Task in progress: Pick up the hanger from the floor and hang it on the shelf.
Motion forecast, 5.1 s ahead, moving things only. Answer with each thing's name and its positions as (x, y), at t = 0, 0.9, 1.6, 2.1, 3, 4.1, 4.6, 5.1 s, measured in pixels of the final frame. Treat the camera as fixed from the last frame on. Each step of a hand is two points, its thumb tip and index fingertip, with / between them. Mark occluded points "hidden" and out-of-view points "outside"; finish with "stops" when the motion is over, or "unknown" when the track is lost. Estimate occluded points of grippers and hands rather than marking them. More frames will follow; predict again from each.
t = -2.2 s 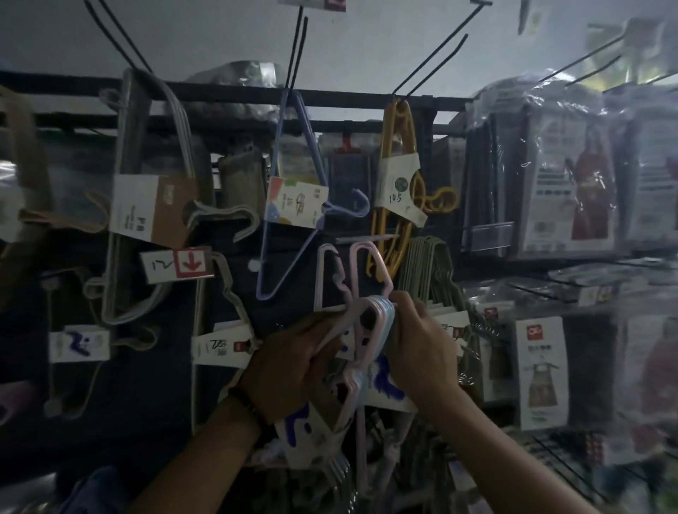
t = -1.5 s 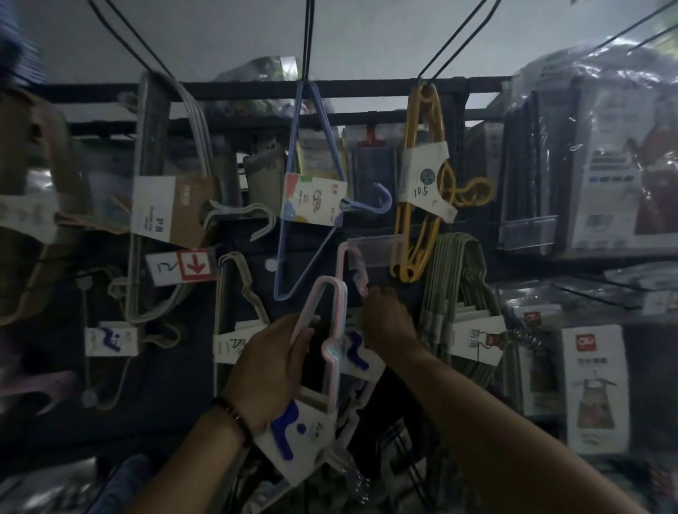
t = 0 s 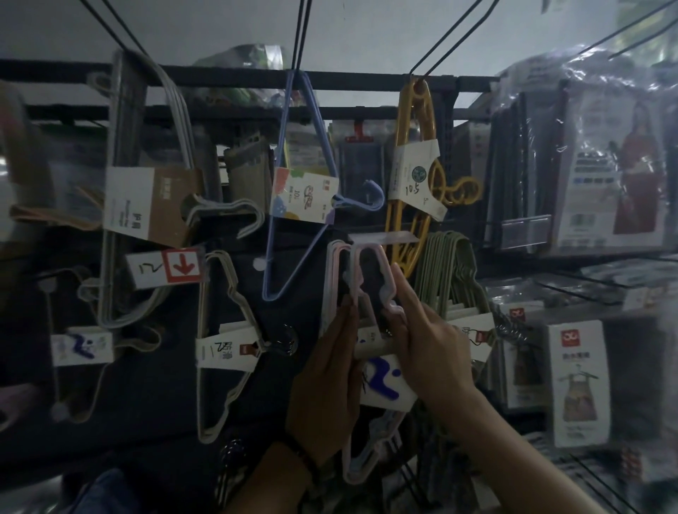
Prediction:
pink and blue hanger pack: (379, 376) (355, 359) hidden hidden hidden hidden hidden hidden
left hand: (362, 359)/(350, 309) (338, 402)/(330, 362) unknown
right hand: (394, 313)/(401, 269) (374, 323)/(373, 302) unknown

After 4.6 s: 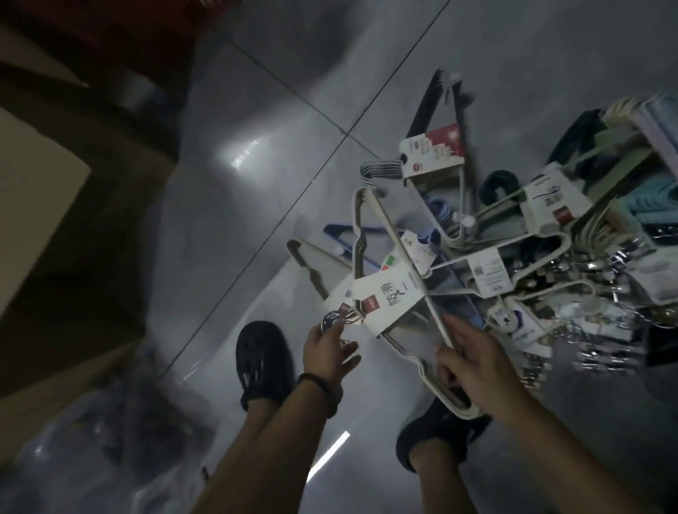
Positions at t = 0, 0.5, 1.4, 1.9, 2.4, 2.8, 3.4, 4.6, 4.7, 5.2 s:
beige hanger pack with metal hooks: (389, 297) (353, 298) (328, 323) outside hidden hidden hidden hidden hidden hidden
left hand: (345, 321)/(340, 321) (336, 334)/(326, 335) (301, 347)/(296, 349) (503, 348)/(468, 156) unknown
right hand: (435, 348)/(425, 320) (408, 309)/(392, 286) (332, 326)/(344, 321) unknown

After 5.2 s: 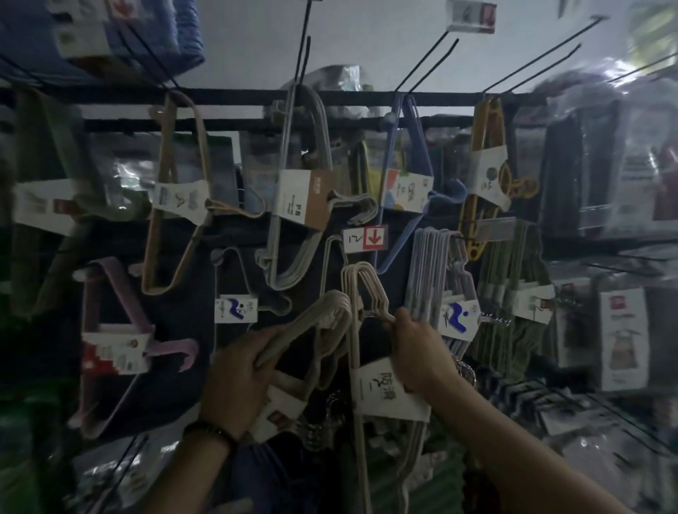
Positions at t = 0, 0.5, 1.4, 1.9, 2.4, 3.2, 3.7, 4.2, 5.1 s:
beige hanger pack with metal hooks: (387, 390) (390, 360) (368, 336) (357, 334) (344, 316) (348, 315) (348, 315) (348, 315) hidden
beige hanger pack with metal hooks: (284, 397) (312, 380) (310, 381) (309, 379) (320, 393) (383, 367) (376, 354) (375, 352) (350, 336)
price tag with red arrow: (364, 238) (364, 238) (364, 238) (364, 238) (364, 238) (367, 237) (368, 222) (368, 227) hidden
left hand: (276, 350)/(289, 327) (313, 325)/(323, 303) (316, 323)/(329, 301) (306, 316)/(313, 304) (311, 320)/(306, 317) (342, 255)/(348, 225) (351, 216)/(349, 215) (349, 223)/(350, 219) outside
right hand: (389, 325)/(395, 327) (401, 304)/(406, 299) (377, 301)/(383, 292) (367, 294)/(371, 290) (355, 291)/(358, 302) (378, 313)/(383, 308) (378, 307)/(381, 300) (370, 300)/(375, 292) (282, 460)/(291, 467)

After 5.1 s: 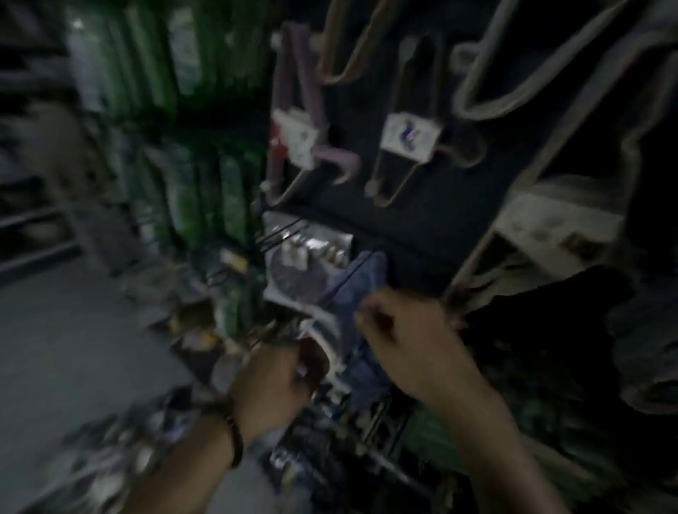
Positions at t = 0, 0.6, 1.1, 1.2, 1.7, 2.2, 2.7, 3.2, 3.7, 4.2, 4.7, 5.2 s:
left hand: (320, 364)/(324, 377) outside outside outside outside outside outside outside outside outside outside outside
right hand: (361, 308)/(371, 321) outside outside outside outside outside outside (90, 504)/(85, 503) outside outside outside outside

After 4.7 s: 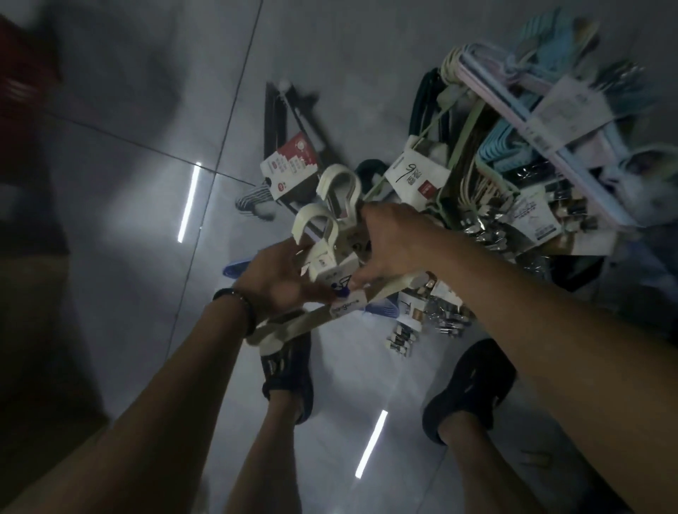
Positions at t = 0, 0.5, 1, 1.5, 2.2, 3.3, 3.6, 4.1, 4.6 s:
small white hanger pack: (335, 277) (499, 119) hidden hidden hidden hidden hidden hidden hidden

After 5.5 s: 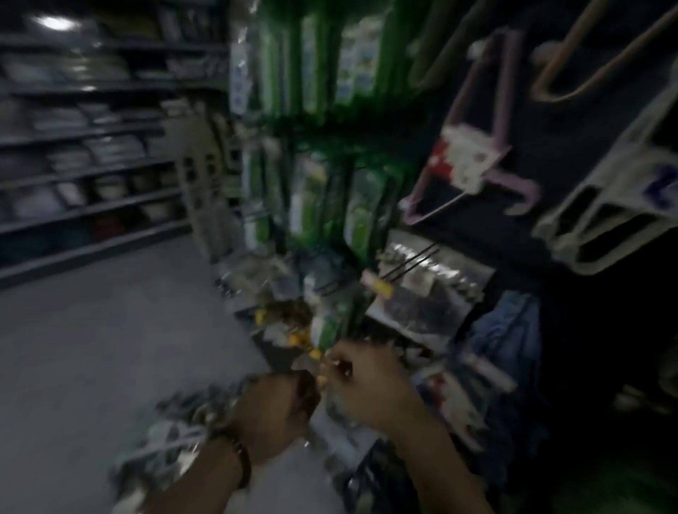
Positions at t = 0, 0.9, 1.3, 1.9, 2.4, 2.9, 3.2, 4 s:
left hand: (318, 391)/(308, 411) outside outside outside outside outside outside outside
right hand: (327, 362)/(337, 376) outside (81, 511)/(94, 513) outside outside outside outside outside

